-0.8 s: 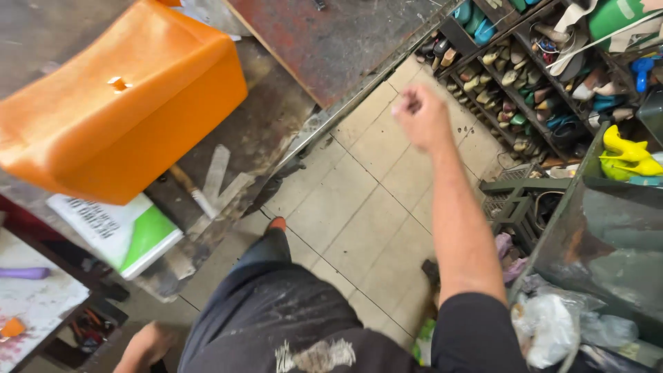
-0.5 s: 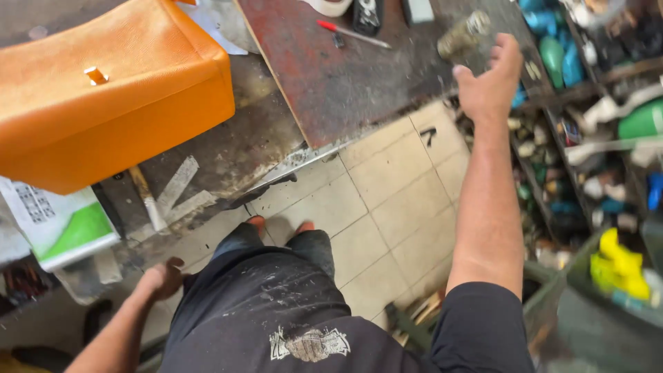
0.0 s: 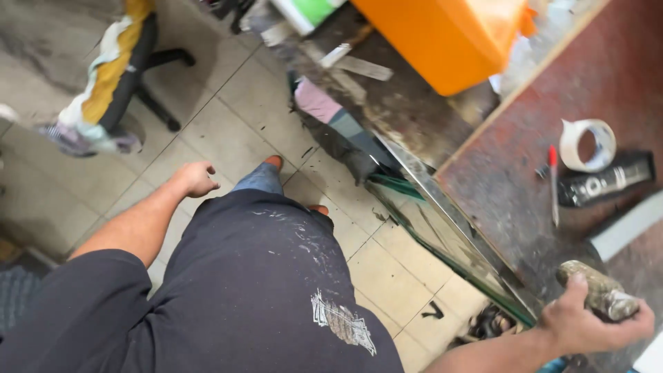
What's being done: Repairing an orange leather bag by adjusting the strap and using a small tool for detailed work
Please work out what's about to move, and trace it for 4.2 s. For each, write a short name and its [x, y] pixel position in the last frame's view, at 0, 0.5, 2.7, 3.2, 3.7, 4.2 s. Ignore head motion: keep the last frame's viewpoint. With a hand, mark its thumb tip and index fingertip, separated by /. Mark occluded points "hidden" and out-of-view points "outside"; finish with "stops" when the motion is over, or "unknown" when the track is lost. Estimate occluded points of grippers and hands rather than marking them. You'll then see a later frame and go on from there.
small crusty glue bottle: [597, 290] [182, 171] outside outside stops
wooden-handled brush: [346, 47] [346, 47] [346, 47] [346, 47] [359, 76] hidden
left hand: [220, 184]/[213, 172] [189, 199]/[185, 147] outside outside outside outside
right hand: [576, 279]/[630, 299] [171, 193]/[175, 152] [196, 33]/[203, 35] [245, 44]/[240, 40] [339, 98]/[347, 90] unknown

